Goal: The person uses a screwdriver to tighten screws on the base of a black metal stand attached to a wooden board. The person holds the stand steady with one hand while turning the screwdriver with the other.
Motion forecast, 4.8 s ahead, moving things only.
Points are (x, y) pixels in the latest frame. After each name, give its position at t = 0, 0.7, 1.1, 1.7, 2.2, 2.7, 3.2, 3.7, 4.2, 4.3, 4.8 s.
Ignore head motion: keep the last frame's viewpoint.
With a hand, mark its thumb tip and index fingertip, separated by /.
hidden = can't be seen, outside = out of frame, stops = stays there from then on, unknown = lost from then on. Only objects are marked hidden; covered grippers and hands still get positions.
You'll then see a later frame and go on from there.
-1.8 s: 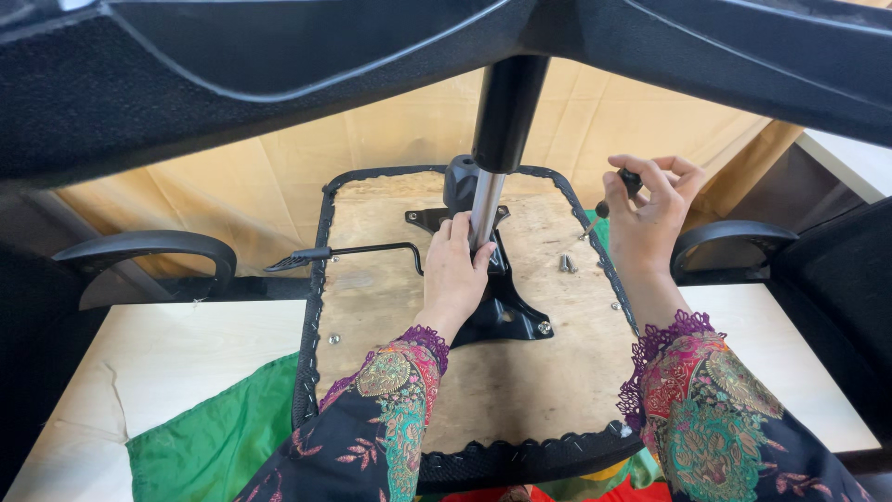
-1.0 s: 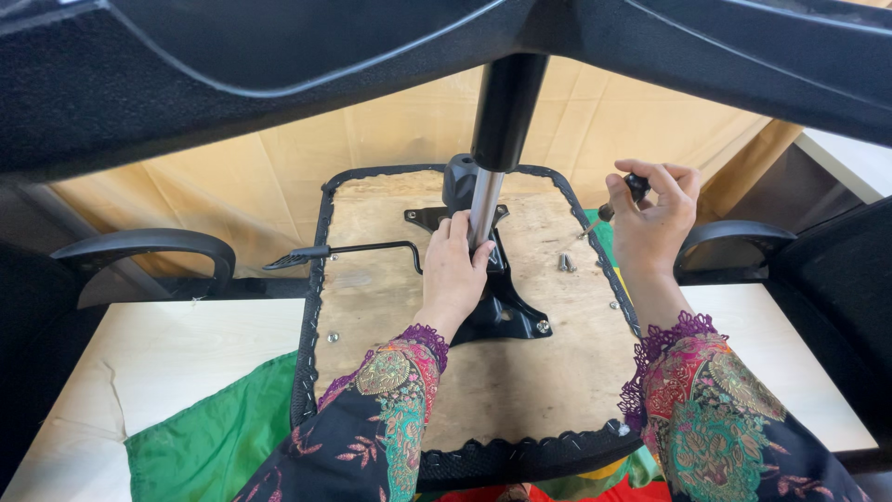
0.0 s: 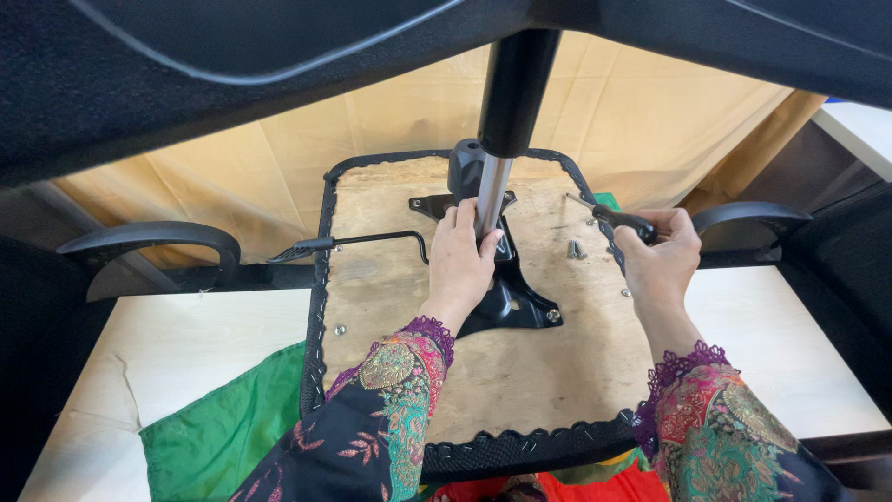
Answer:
black-handled screwdriver: (613, 219) (595, 249) stops
right hand: (624, 227)/(640, 219) (602, 236)/(619, 230) (594, 220)/(608, 216) (595, 223)/(597, 212) (594, 221)/(598, 216) (591, 221)/(603, 222) (593, 223)/(601, 223) (593, 222)/(607, 222) stops

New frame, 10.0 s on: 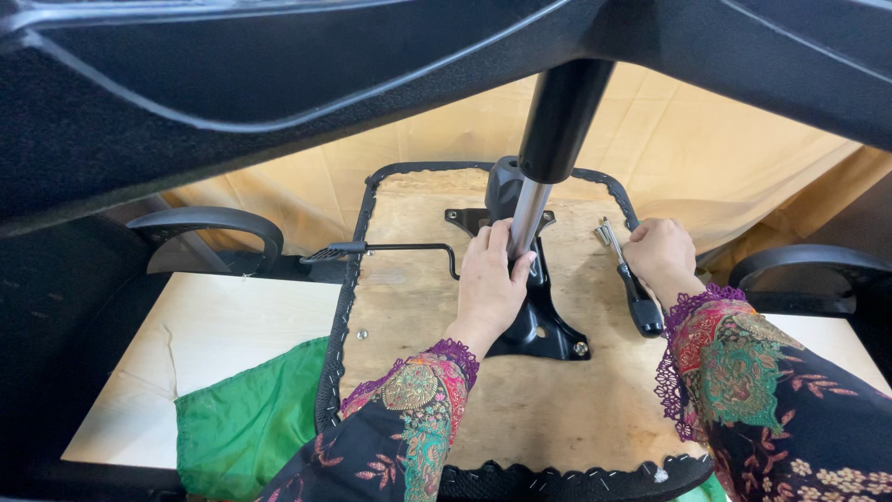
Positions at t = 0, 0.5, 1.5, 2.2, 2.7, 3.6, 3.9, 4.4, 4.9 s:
right hand: (632, 248)/(633, 246) (629, 252)/(627, 242) (638, 248)/(637, 238) (632, 253)/(631, 237) (637, 245)/(635, 234) (631, 252)/(630, 243) (633, 246)/(637, 247) (638, 244)/(648, 234) (642, 242)/(630, 238)

